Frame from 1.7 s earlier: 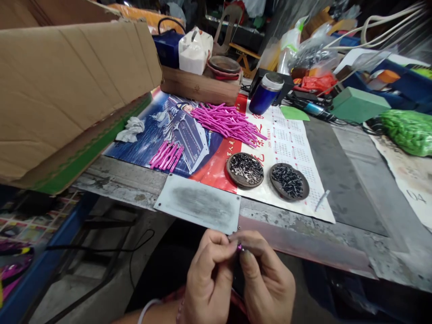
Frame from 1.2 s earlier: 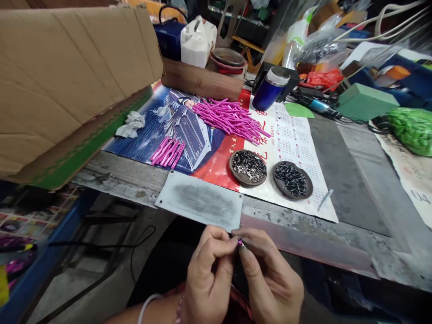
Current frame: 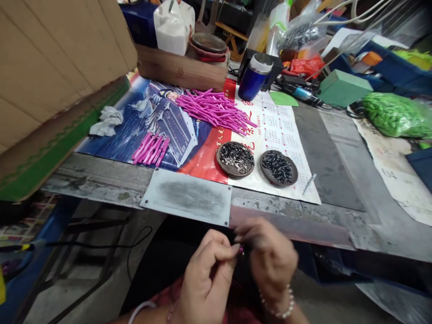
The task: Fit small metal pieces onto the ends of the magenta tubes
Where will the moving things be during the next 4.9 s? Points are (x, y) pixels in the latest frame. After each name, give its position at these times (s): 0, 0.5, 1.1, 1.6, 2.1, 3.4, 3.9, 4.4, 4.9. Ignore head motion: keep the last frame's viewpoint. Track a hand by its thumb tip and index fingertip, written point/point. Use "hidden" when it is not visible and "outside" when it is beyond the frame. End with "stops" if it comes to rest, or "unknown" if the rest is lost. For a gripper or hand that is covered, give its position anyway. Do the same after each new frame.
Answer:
magenta tube: (240, 249) (243, 249) (241, 246) (226, 242) (223, 246) (219, 209) (224, 223) hidden hidden
slim silver pen-like tool: (309, 184) (304, 171) (305, 179) stops
left hand: (230, 255)/(236, 270) (238, 249)/(242, 260) (237, 249)/(241, 254) (220, 246)/(225, 251) (217, 245)/(223, 252) (213, 209)/(225, 211) (228, 228)/(227, 228) (222, 243)/(230, 235) (221, 246)/(231, 243)
right hand: (267, 232)/(249, 240) (306, 175)/(308, 176) (248, 228)/(279, 204) (224, 242)/(226, 258) (268, 222)/(255, 243) (242, 227)/(239, 224) (225, 226)/(222, 235) (235, 231)/(229, 247) (230, 234)/(231, 247)

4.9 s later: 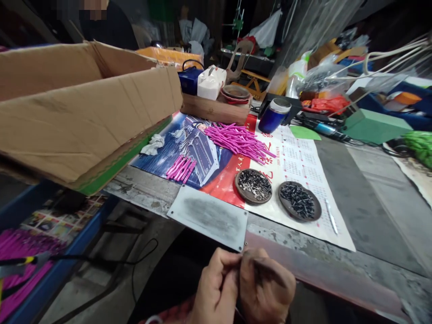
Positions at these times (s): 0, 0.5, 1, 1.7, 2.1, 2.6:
magenta tube: hidden hidden (242, 266) (238, 265) (239, 263) (234, 249)
left hand: (235, 265)/(244, 266) (233, 262)/(242, 265) (235, 269)/(242, 276) (231, 268)/(238, 272) (231, 267)/(238, 269) (228, 251)/(235, 256)
right hand: (245, 255)/(245, 267) (242, 253)/(241, 270) (251, 248)/(252, 247) (247, 257)/(248, 272) (247, 256)/(245, 269) (257, 239)/(250, 260)

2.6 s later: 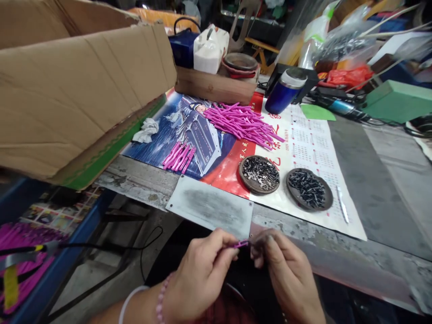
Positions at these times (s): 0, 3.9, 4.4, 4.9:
right hand: (265, 235)/(257, 257) (257, 174)/(257, 178) (258, 171)/(257, 175) (264, 176)/(264, 182)

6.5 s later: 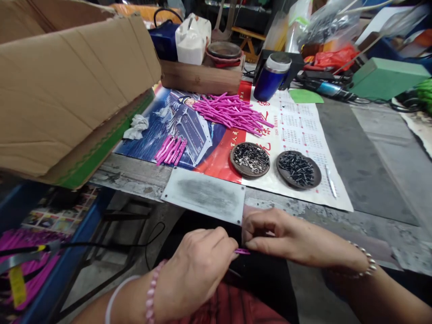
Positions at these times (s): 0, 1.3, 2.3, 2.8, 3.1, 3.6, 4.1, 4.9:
magenta tube: (240, 251) hidden (241, 238) (233, 231) (229, 227) (224, 236) (229, 237) (233, 225)
left hand: (234, 251)/(236, 259) (228, 242)/(233, 253) (230, 241)/(240, 237) (227, 236)/(241, 233) (221, 228)/(233, 231) (216, 235)/(226, 239) (220, 237)/(230, 241) (227, 227)/(236, 231)

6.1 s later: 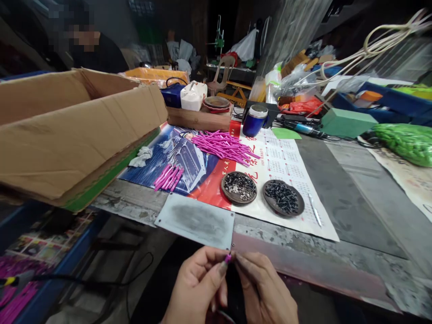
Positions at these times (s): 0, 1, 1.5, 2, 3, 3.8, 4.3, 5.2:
magenta tube: (227, 258) (220, 254) (220, 258) (218, 256) hidden (218, 268) (218, 268) (212, 267)
small metal piece: (232, 254) (222, 251) (221, 257) hidden hidden hidden hidden (213, 270)
left hand: (228, 259)/(231, 263) (220, 260)/(222, 261) (214, 266)/(220, 271) (212, 263)/(218, 271) (209, 267)/(212, 280) (207, 275)/(213, 288) (208, 276)/(215, 287) (207, 268)/(211, 279)
right hand: (242, 267)/(231, 258) (224, 260)/(221, 259) (222, 261)/(219, 265) (220, 256)/(219, 265) (216, 259)/(215, 270) (215, 272)/(211, 283) (216, 273)/(210, 287) (217, 253)/(239, 233)

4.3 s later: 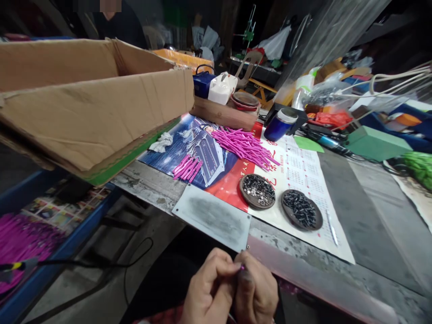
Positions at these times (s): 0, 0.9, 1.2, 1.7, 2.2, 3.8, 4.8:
magenta tube: (242, 267) (234, 265) (235, 260) (235, 267) hidden hidden (239, 235)
small metal piece: hidden (236, 268) (237, 262) (245, 264) hidden hidden hidden
left hand: (231, 274)/(237, 285) (230, 266)/(232, 276) (229, 262)/(231, 274) (224, 265)/(234, 249) (231, 268)/(240, 257) (203, 205)/(213, 213) (238, 239)/(240, 244)
right hand: (242, 273)/(231, 284) (240, 253)/(268, 237) (236, 251)/(264, 236) (249, 255)/(242, 266) (245, 258)/(246, 275) (286, 260)/(282, 257) (241, 240)/(239, 247)

